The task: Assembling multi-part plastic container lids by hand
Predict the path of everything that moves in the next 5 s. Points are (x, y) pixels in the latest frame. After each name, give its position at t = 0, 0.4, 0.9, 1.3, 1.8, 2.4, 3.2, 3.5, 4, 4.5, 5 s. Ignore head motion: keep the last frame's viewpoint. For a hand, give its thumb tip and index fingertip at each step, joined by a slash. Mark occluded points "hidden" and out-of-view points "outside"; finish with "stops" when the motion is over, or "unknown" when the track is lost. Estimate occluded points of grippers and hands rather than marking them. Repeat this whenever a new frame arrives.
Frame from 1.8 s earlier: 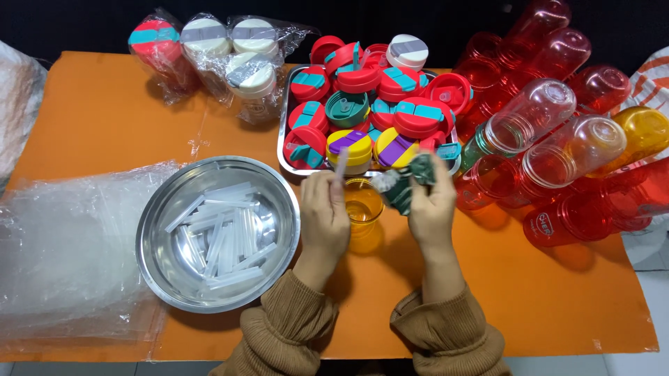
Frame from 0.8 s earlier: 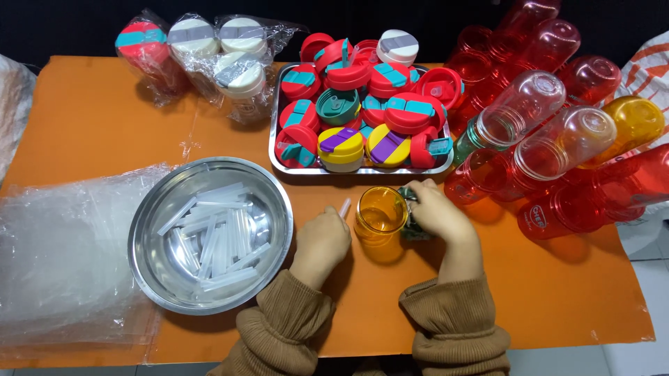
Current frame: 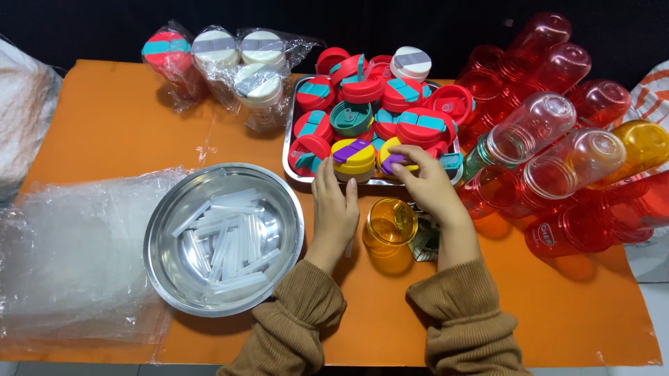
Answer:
yellow lid with purple flip tab: (352, 156) (357, 156) (367, 162) (366, 180) (335, 183) (360, 190) (351, 197) (345, 195) (345, 193) (346, 195) (349, 200)
green and white patterned cloth: (424, 238) (424, 238) (424, 238) (424, 238) (428, 205) (429, 195) (372, 164) (362, 183) (361, 184) (380, 181) (385, 185)
left hand: (351, 180)/(331, 157) (360, 180)/(337, 153) (348, 201)/(327, 161) (348, 200)/(344, 162) (305, 174)/(331, 165) (335, 179)/(364, 161) (312, 180)/(365, 164) (308, 178)/(365, 170) (314, 187)/(372, 169) (306, 178)/(346, 165) (309, 178)/(350, 169)
right hand: (394, 167)/(388, 148) (379, 166)/(374, 149) (398, 203)/(392, 178) (402, 219)/(400, 199) (414, 227)/(426, 201) (449, 205)/(439, 190) (366, 196)/(351, 182) (360, 215)/(337, 204) (352, 219)/(333, 206) (377, 210)/(359, 200) (378, 215)/(359, 215)

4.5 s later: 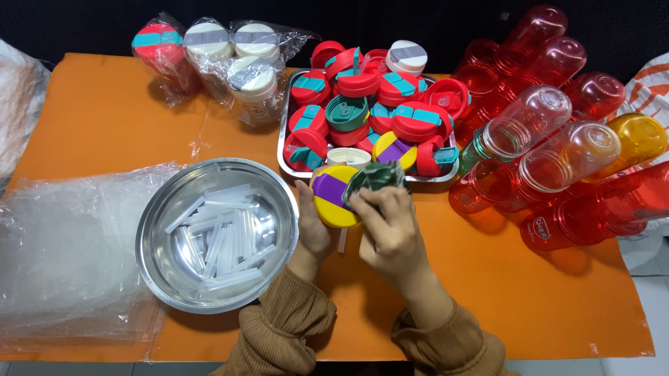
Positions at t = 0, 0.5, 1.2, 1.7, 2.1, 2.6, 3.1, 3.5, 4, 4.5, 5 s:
yellow lid with purple flip tab: (339, 195) (341, 200) (337, 208) (331, 184) (331, 210) (331, 192) (341, 204) (352, 211) (353, 213) (348, 211) (347, 211)
green and white patterned cloth: (373, 181) (378, 184) (358, 166) (349, 198) (347, 179) (361, 203) (378, 171) (373, 176) (376, 179) (370, 189) (363, 191)
left hand: (298, 177)/(338, 164) (301, 178)/(343, 169) (307, 186)/(345, 167) (278, 175)/(318, 161) (309, 184)/(335, 168) (284, 179)/(328, 162) (294, 191)/(341, 171) (306, 198)/(358, 175) (305, 200)/(362, 177) (314, 193)/(365, 179) (307, 195)/(360, 175)
right hand: (370, 210)/(352, 201) (371, 215)/(351, 215) (337, 209)/(323, 182) (343, 248)/(312, 220) (338, 210)/(316, 184) (356, 239)/(330, 218) (368, 194)/(347, 175) (381, 194)/(361, 183) (383, 204)/(360, 197) (357, 216)/(345, 214) (361, 211)/(346, 208)

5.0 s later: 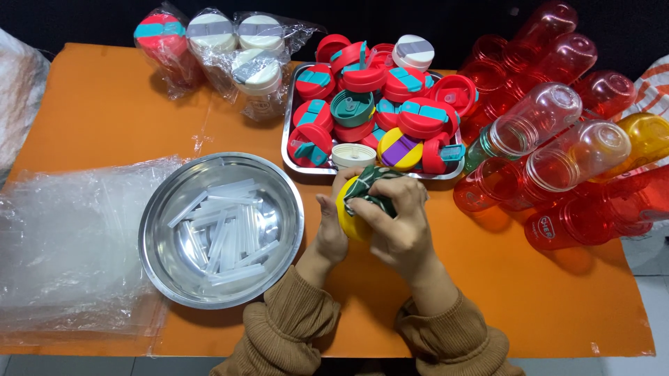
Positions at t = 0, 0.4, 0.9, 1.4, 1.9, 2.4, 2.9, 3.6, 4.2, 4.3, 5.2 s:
yellow lid with purple flip tab: (352, 209) (340, 194) (345, 204) (348, 204) (346, 203) (349, 204) (335, 196) (345, 191) (345, 199) (341, 198) (350, 207)
green and white patterned cloth: (371, 189) (363, 216) (381, 194) (371, 195) (369, 187) (373, 170) (367, 206) (345, 209) (367, 198) (365, 196) (351, 178)
left hand: (312, 192)/(365, 172) (288, 182)/(340, 165) (297, 187)/(348, 169) (303, 188)/(356, 170) (306, 184)/(349, 169) (309, 182)/(346, 168) (297, 183)/(335, 164) (298, 182)/(345, 166) (306, 181)/(347, 165) (302, 181)/(342, 164) (319, 184)/(351, 169)
right hand: (368, 209)/(352, 206) (358, 241)/(341, 240) (395, 209)/(366, 206) (384, 217)/(360, 210) (372, 205)/(355, 202) (377, 181)/(363, 178) (374, 220)/(351, 217) (353, 227)/(325, 223) (375, 213)/(358, 212) (361, 215)/(354, 209) (350, 190)/(347, 190)

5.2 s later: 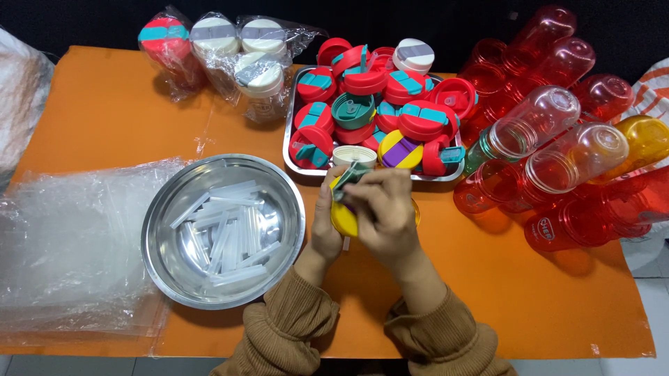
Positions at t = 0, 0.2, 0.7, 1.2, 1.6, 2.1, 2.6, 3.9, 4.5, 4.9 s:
yellow lid with purple flip tab: (350, 208) (348, 203) (346, 190) (337, 199) (330, 189) (347, 185) (333, 190) (330, 181) stops
green and white patterned cloth: (351, 179) (364, 172) (342, 207) (360, 175) (346, 205) (332, 194) (361, 183) (349, 197) (349, 197) (354, 200)
left hand: (319, 185)/(352, 170) (309, 182)/(343, 169) (305, 185)/(341, 168) (293, 185)/(329, 166) (297, 180)/(322, 173) (321, 176)/(348, 166) (289, 178)/(313, 156) (335, 183)/(348, 174) (331, 187)/(343, 174) (327, 187)/(340, 171)
right hand: (351, 190)/(348, 190) (365, 180)/(363, 182) (339, 218)/(333, 222) (362, 178)/(359, 180) (340, 216)/(338, 219) (329, 195)/(330, 194) (361, 186)/(358, 185) (346, 208)/(338, 194) (357, 208)/(336, 200) (358, 211)/(339, 203)

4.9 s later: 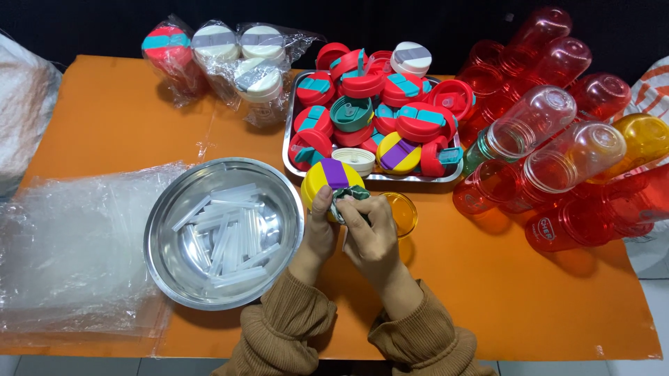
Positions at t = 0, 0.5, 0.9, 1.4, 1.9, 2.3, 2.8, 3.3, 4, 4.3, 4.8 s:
yellow lid with purple flip tab: (330, 185) (329, 182) (331, 184) (332, 187) (347, 198) (336, 192) (331, 191) (336, 192) (329, 189) (334, 192) (334, 192)
green and white patterned cloth: (350, 200) (341, 196) (341, 198) (344, 202) (373, 203) (393, 202) (350, 197) (348, 197) (352, 196) (349, 200) (353, 192)
left hand: (325, 188)/(338, 172) (326, 181)/(342, 173) (327, 184)/(342, 174) (331, 189)/(347, 184) (340, 201)/(366, 184) (314, 189)/(356, 175) (330, 188)/(355, 175) (337, 192)/(356, 177) (330, 191)/(355, 179) (326, 182)/(359, 176) (324, 184)/(357, 171)
right hand: (354, 210)/(335, 203) (351, 201)/(340, 192) (349, 205)/(339, 198) (357, 214)/(337, 204) (365, 198)/(370, 194) (399, 213)/(417, 193) (351, 207)/(344, 202) (350, 205)/(343, 205) (359, 197)/(347, 204) (345, 210)/(340, 212) (345, 205)/(344, 200)

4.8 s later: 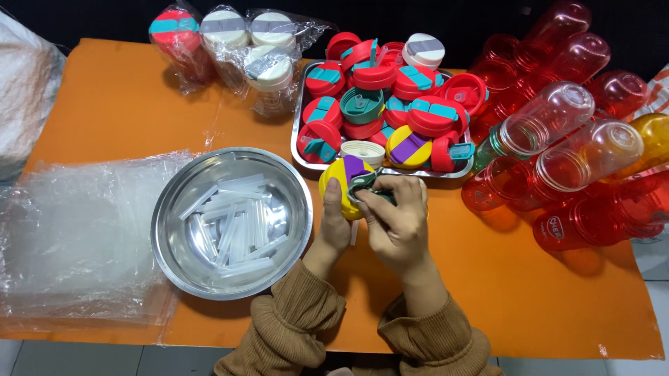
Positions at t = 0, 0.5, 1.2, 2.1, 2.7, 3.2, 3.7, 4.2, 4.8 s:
green and white patterned cloth: (368, 187) (374, 189) (381, 180) (375, 186) (391, 181) (385, 184) (381, 198) (372, 213) (380, 221)
left hand: (337, 178)/(370, 166) (342, 185)/(375, 174) (346, 183)/(378, 169) (343, 184)/(372, 173) (340, 186)/(374, 174) (348, 186)/(370, 173) (331, 184)/(359, 165) (308, 173)/(332, 159) (350, 195)/(344, 168)
right hand: (360, 199)/(358, 195) (371, 196)/(365, 195) (381, 192)/(375, 184) (374, 196)/(370, 196) (384, 191)/(378, 186) (386, 191)/(371, 189) (395, 206)/(379, 191) (342, 221)/(362, 187) (356, 217)/(365, 194)

